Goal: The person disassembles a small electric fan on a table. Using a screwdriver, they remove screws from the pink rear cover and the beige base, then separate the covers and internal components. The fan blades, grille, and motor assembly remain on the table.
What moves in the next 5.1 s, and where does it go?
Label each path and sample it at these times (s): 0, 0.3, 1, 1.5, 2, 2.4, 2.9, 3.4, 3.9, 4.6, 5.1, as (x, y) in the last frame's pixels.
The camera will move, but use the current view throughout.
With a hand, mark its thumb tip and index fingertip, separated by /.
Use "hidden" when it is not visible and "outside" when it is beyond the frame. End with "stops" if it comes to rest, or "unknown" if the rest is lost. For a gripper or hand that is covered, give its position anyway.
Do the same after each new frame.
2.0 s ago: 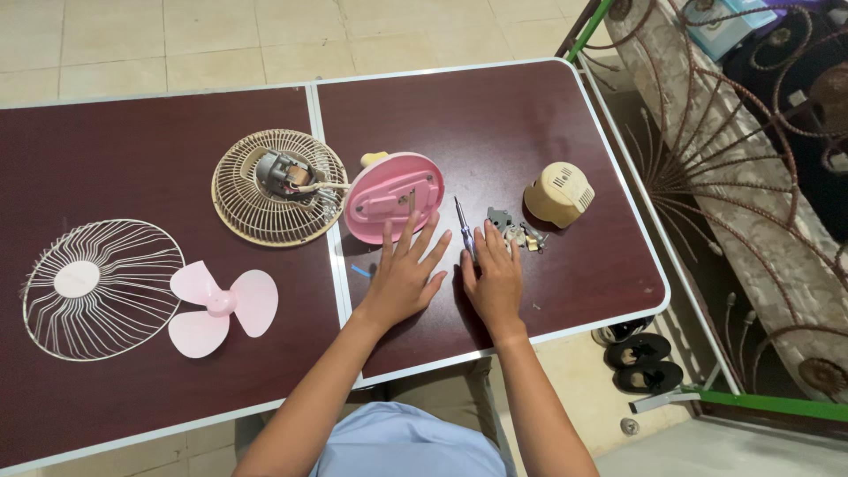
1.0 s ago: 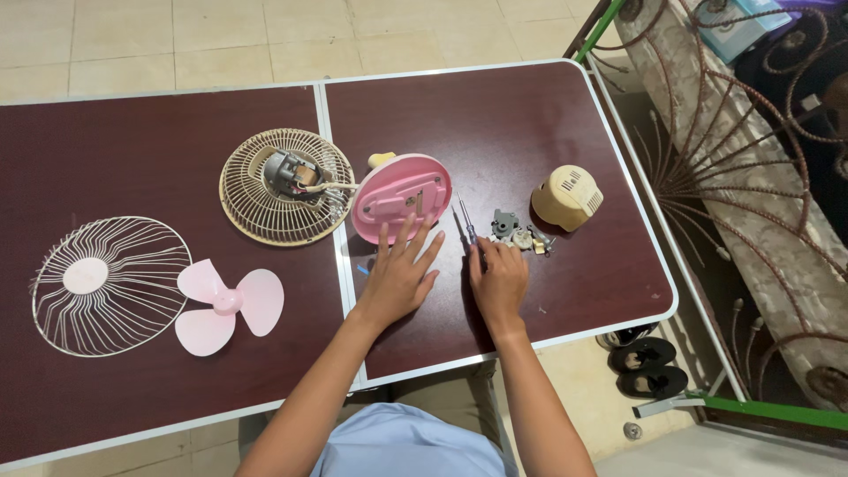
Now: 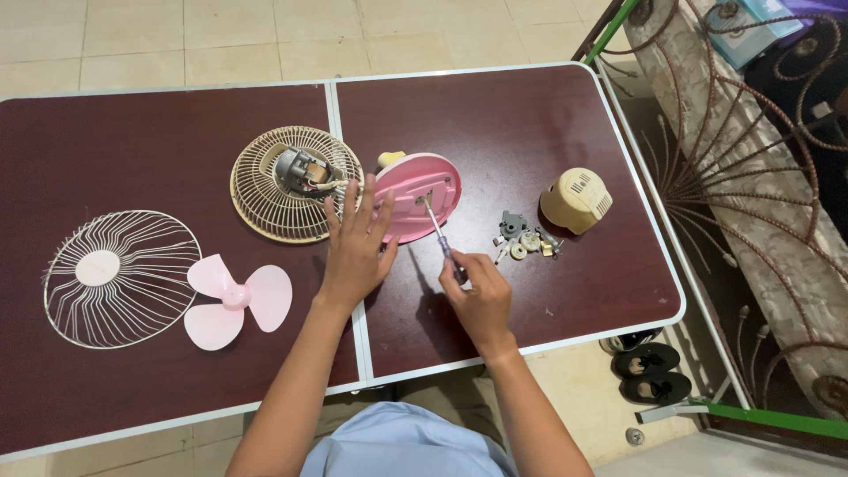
blue-handled screwdriver: (444, 244) (416, 250) (401, 253) (407, 249) stops
left hand: (399, 239)/(389, 189) (386, 239)/(367, 185) (375, 234)/(359, 185) (372, 231)/(363, 187) (374, 229)/(367, 188) stops
right hand: (446, 261)/(453, 252) (421, 269)/(426, 258) (406, 269)/(411, 259) (413, 262)/(418, 254) (417, 259)/(421, 250) (416, 260)/(420, 251) (413, 260)/(418, 251) (407, 248)/(412, 246) (408, 251)/(416, 247) (408, 247)/(415, 239) (400, 254)/(409, 240)

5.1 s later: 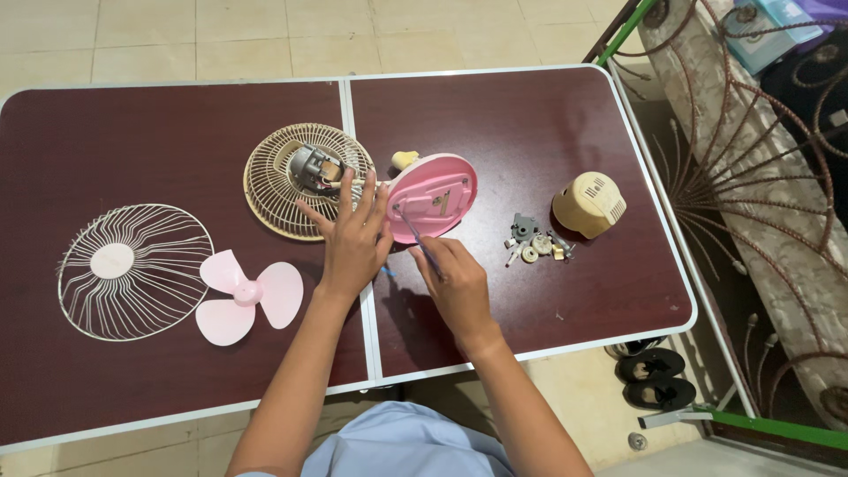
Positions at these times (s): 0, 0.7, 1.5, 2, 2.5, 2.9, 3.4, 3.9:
right hand: (414, 253)/(424, 239) (426, 255)/(431, 240) (427, 253)/(429, 240) (431, 243)/(435, 237) (421, 251)/(431, 240) (424, 252)/(430, 237) (426, 246)/(429, 233) (422, 244)/(427, 234)

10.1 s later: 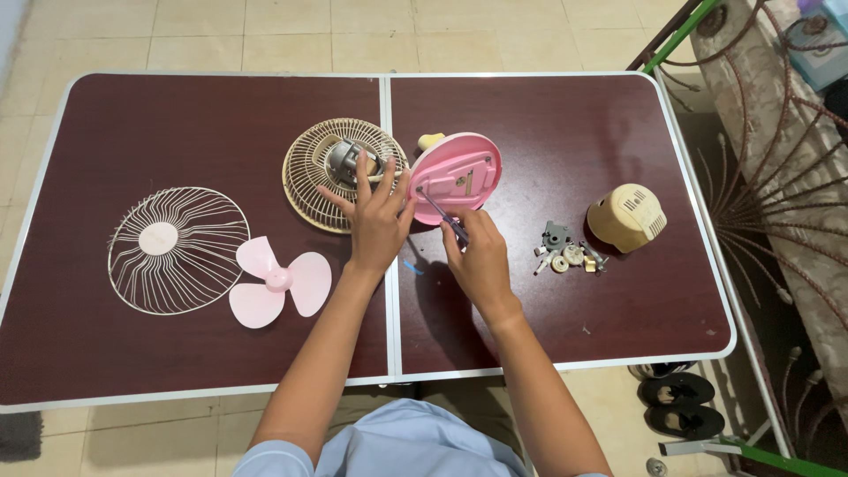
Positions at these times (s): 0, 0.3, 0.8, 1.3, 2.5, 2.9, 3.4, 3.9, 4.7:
blue-handled screwdriver: (448, 220) (447, 218) (447, 219) (450, 219) (450, 219) (466, 224) (493, 236) (521, 247) (528, 253)
left hand: (415, 200)/(408, 174) (417, 199)/(410, 172) (420, 199)/(412, 175) (419, 200)/(411, 176) (420, 200)/(412, 173) (422, 200)/(410, 173) (441, 212)/(430, 172) (497, 279)/(512, 240) (505, 282)/(519, 247)
right hand: (444, 225)/(450, 213) (448, 219)/(452, 217) (447, 223)/(457, 220) (448, 225)/(458, 214) (449, 224)/(458, 215) (467, 235)/(472, 223) (489, 243)/(497, 234) (516, 257)/(525, 249) (524, 264)/(533, 257)

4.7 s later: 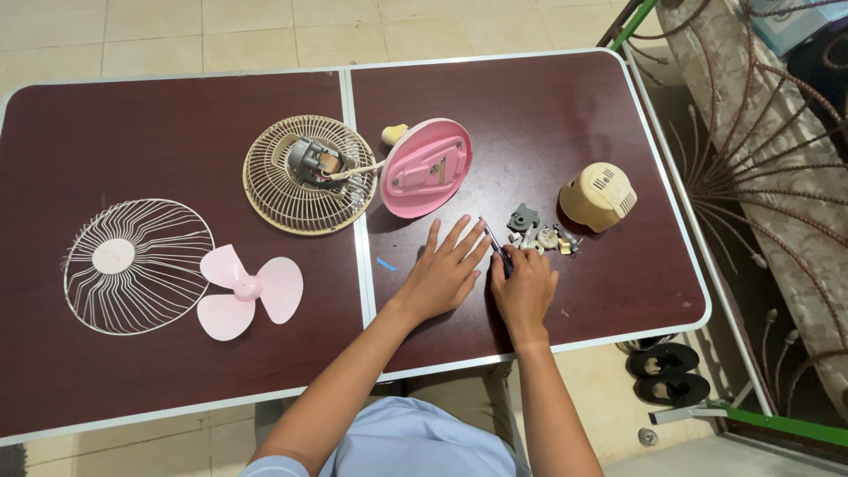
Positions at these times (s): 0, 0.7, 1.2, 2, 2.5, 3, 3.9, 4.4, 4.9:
small screw: (396, 183) (396, 183) (399, 185) (403, 189) (401, 189) (402, 191) (400, 197) stops
left hand: (477, 276)/(488, 239) (445, 244)/(449, 204) (408, 225)/(400, 179) (390, 203)/(375, 167) (390, 199)/(384, 177) stops
right hand: (496, 256)/(505, 248) (480, 240)/(487, 221) (448, 228)/(454, 207) (402, 202)/(402, 186) (395, 196)/(397, 186) (393, 200)/(398, 187) (394, 203)/(398, 191) (395, 204)/(392, 192) (388, 204)/(396, 196)

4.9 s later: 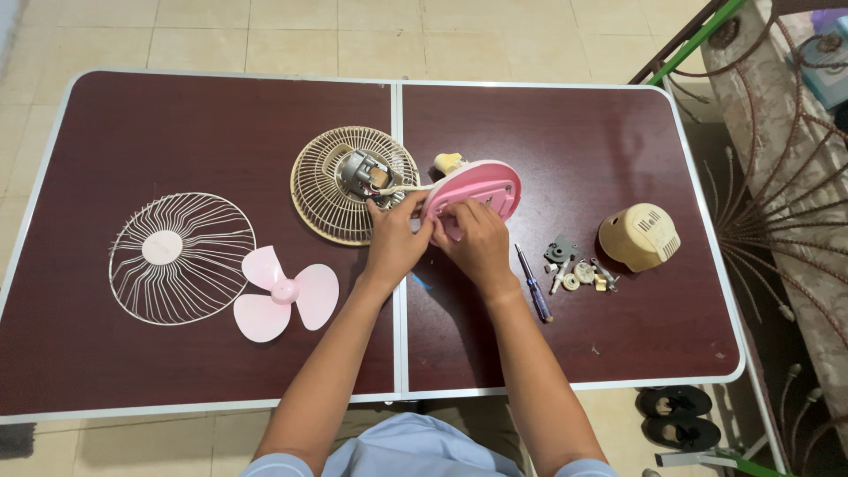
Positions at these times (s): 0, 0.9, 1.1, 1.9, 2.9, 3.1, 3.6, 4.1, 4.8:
blue-handled screwdriver: (533, 284) (533, 284) (533, 284) (533, 284) (537, 287) (537, 289) (550, 254) (544, 229) (538, 223)
small screw: (441, 215) (484, 231) (498, 236) (550, 260) hidden hidden hidden hidden hidden
left hand: (433, 216)/(433, 195) (457, 220)/(449, 174) (483, 231)/(480, 183) (519, 277)/(543, 246) (514, 281)/(538, 257) (513, 275)/(540, 248) (508, 216)/(533, 180) (482, 201)/(494, 147) (480, 200)/(490, 153)
right hand: (435, 218)/(445, 211) (481, 236)/(489, 229) (495, 241)/(504, 236) (544, 266)/(554, 259) (529, 284)/(544, 287) (524, 290)/(536, 287) (543, 259)/(554, 253) (538, 235)/(546, 227) (536, 224)/(541, 223)

